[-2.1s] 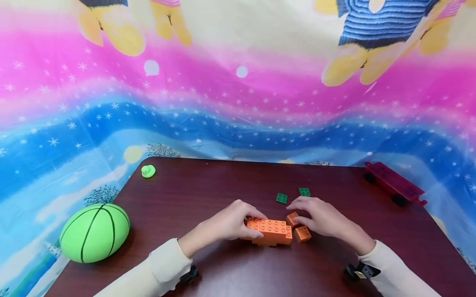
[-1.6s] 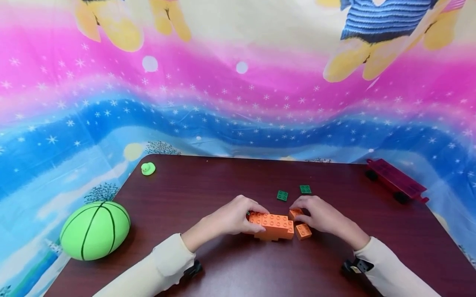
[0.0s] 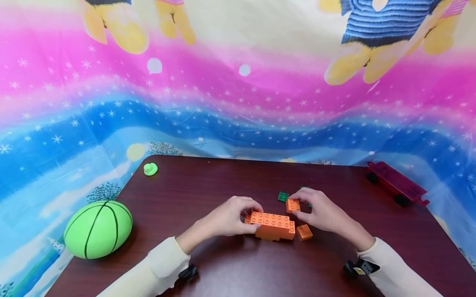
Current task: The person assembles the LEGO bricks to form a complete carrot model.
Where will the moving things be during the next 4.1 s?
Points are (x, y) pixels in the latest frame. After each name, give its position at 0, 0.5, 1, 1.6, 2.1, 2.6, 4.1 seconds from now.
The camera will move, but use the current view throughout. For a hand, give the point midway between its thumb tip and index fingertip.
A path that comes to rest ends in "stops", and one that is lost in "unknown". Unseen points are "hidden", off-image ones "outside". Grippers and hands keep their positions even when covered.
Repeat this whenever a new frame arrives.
small orange brick: (293, 205) (289, 211) (278, 210) (278, 210) (278, 210) (278, 210) (260, 199)
small orange brick: (305, 233) (305, 233) (305, 233) (304, 232) (305, 227) (304, 217) (306, 221)
left hand: (257, 221) (258, 222) (257, 221) (258, 222) (261, 222) (263, 222) (258, 204)
right hand: (287, 207) (283, 212) (277, 208) (293, 233) (297, 228) (297, 219) (297, 223)

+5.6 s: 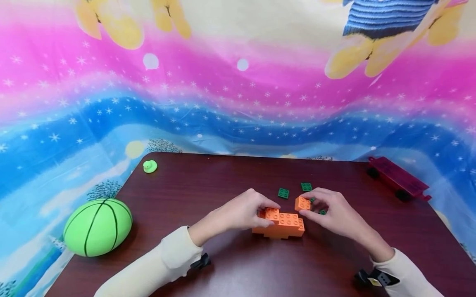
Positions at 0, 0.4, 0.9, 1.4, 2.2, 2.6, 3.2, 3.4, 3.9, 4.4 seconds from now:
small orange brick: (303, 205) (293, 214) (293, 215) (293, 216) (291, 216) (289, 216) stops
right hand: (295, 206) (287, 215) (286, 217) (286, 217) (284, 217) (282, 218) (281, 221) stops

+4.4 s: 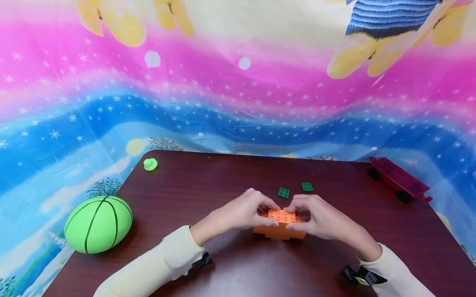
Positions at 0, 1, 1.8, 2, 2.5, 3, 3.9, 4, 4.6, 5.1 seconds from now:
orange LEGO carrot body: (280, 229) (276, 226) (268, 227) (268, 227) (273, 227) (272, 229) (272, 229) (272, 229) (266, 228) (266, 228)
small green plate: (321, 217) (321, 217) (321, 217) (321, 217) (310, 215) (286, 216) (282, 216) stops
small green plate: hidden (251, 211) (238, 202) stops
left hand: (276, 219) (253, 214) (238, 202) (248, 196) (270, 222) (271, 222) (271, 222) (270, 222) (246, 197) (238, 205)
right hand: (282, 223) (278, 221) (284, 207) (310, 211) (301, 219) (276, 220) (272, 221) stops

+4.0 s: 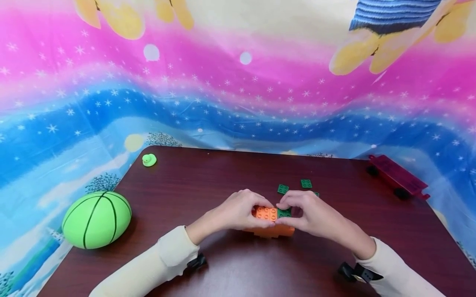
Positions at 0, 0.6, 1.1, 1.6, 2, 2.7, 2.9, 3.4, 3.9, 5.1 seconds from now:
small green plate: (239, 199) (239, 199) (237, 200) (253, 193) (256, 207) (257, 211) stops
small green plate: (314, 195) (314, 195) (314, 195) (314, 195) (314, 195) (314, 195) (314, 195) (314, 195) (314, 196) (271, 210)
left hand: (270, 219) (246, 194) (238, 201) (253, 197) (257, 212) (257, 216) (258, 217) stops
right hand: (272, 219) (272, 218) (271, 217) (272, 217) (272, 218) (272, 218) (272, 218) (280, 211) (308, 198) (270, 220)

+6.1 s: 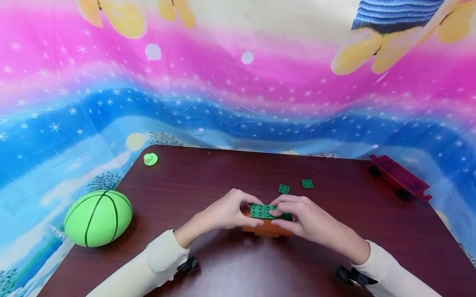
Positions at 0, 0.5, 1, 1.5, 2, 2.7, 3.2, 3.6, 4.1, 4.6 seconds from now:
small green plate: (284, 189) (284, 189) (281, 189) (248, 196) (239, 201) (242, 190) (265, 223) (265, 224) (266, 225) (251, 205)
small green plate: (307, 183) (307, 183) (307, 183) (307, 183) (308, 182) (298, 201) (292, 213) stops
left hand: (260, 219) (266, 191) (272, 192) (240, 201) (230, 204) (243, 194) (265, 227) (266, 228) (266, 227) (253, 209)
right hand: (267, 223) (273, 224) (277, 224) (264, 219) (299, 184) (289, 204) (284, 216) (282, 218) stops

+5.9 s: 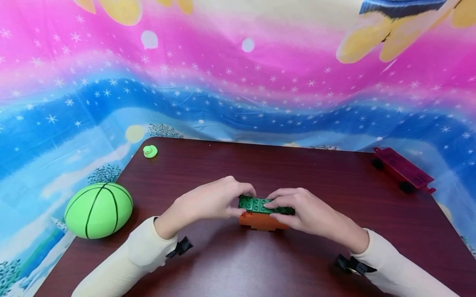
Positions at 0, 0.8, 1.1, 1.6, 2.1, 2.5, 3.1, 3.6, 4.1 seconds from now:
orange LEGO carrot body: (263, 219) (262, 219) (262, 218) (263, 218) (265, 219) (266, 220) (269, 220) (269, 205) (271, 201)
small green plate: (246, 202) (246, 204) (246, 203) (246, 203) (247, 204) (247, 205) (247, 205) (249, 175) (250, 172)
small green plate: (286, 210) (283, 212) (283, 213) (283, 212) (285, 212) (285, 212) (291, 208) (288, 180) (289, 174)
left hand: (246, 208) (248, 208) (248, 207) (251, 209) (251, 209) (252, 209) (238, 222) (248, 196) (250, 200)
right hand: (265, 213) (261, 213) (262, 213) (262, 214) (263, 215) (264, 216) (278, 218) (279, 204) (280, 200)

